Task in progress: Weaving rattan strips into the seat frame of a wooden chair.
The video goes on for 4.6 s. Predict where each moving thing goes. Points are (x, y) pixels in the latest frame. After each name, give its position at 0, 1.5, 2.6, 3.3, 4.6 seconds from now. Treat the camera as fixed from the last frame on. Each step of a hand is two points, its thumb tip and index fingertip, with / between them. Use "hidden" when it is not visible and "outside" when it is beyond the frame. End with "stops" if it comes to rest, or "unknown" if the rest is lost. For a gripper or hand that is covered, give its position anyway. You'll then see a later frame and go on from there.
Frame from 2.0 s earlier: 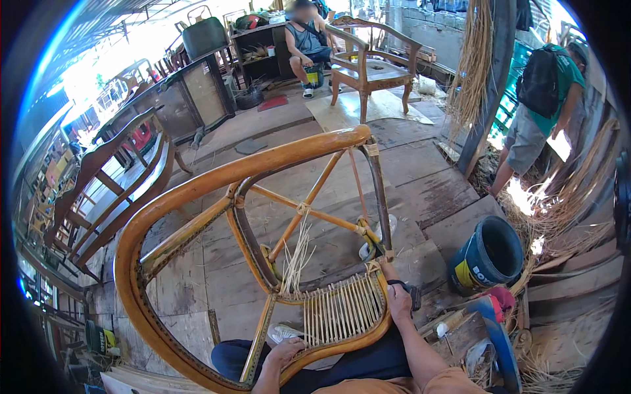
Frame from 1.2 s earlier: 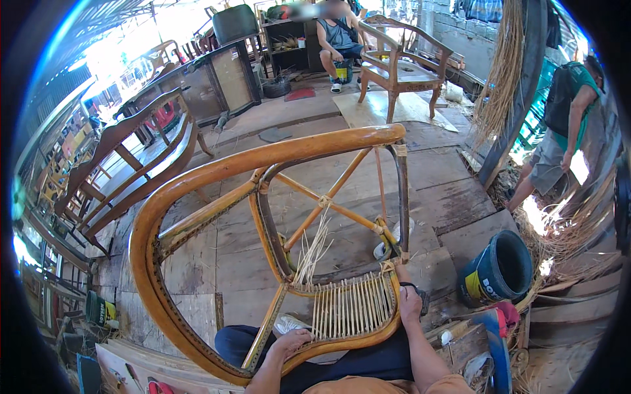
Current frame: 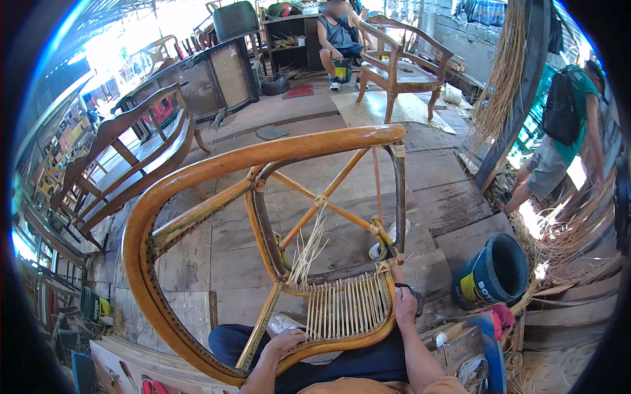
right hand: (398, 288)/(400, 291) (420, 275)/(414, 283) (390, 286)/(383, 286) (400, 298)/(397, 297) (396, 297)/(395, 295)

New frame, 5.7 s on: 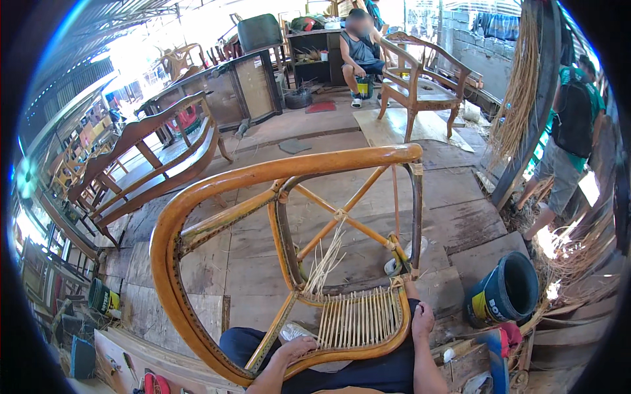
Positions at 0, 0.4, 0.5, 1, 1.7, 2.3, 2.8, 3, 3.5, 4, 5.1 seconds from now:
right hand: (420, 307)/(420, 304) (416, 310)/(418, 307) (416, 310)/(417, 308) (415, 310)/(416, 309) (415, 310)/(416, 308) (404, 316)/(406, 312) (400, 317)/(402, 315) (431, 281)/(429, 281) (559, 51)/(537, 35) (528, 140)/(534, 127) (413, 313)/(419, 308)

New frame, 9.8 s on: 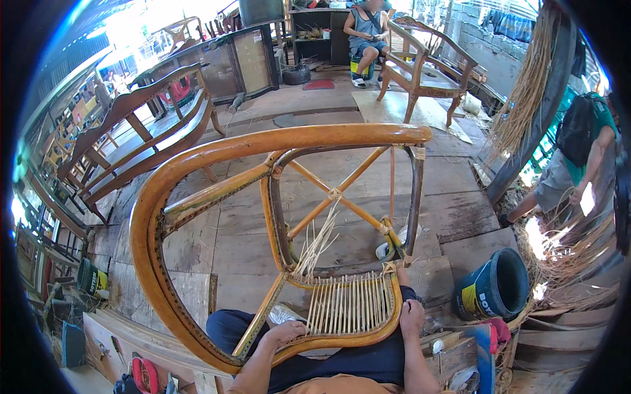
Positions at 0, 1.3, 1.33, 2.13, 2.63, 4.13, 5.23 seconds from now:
rattan chair frame: (274, 220) (262, 212) (265, 217) (268, 222) (268, 218) stops
left hand: (306, 331)/(308, 334) (288, 326)/(289, 328) (291, 326)/(291, 329) (303, 330)/(304, 332) stops
right hand: (406, 304)/(408, 301) (459, 375)/(461, 373) (462, 382)/(464, 380) outside/(455, 392) outside (481, 380)/(489, 376) (399, 324)/(400, 321)

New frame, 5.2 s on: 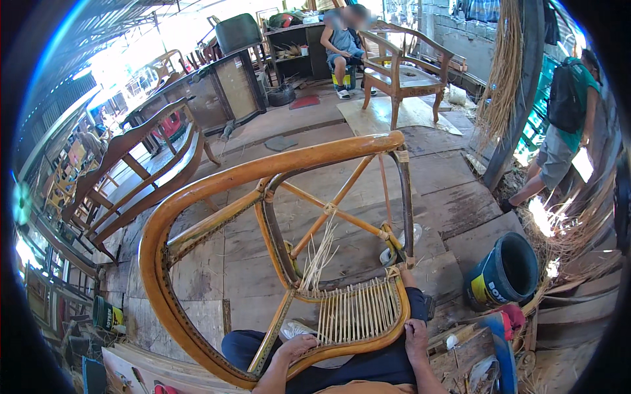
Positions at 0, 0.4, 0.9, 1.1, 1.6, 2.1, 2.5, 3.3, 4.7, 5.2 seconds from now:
right hand: (409, 325)/(410, 322) (413, 324)/(413, 319) (414, 323)/(414, 319) (413, 323)/(414, 320) (413, 322)/(414, 319) (399, 303)/(399, 300) (395, 306)/(395, 304) (402, 305)/(403, 302) stops

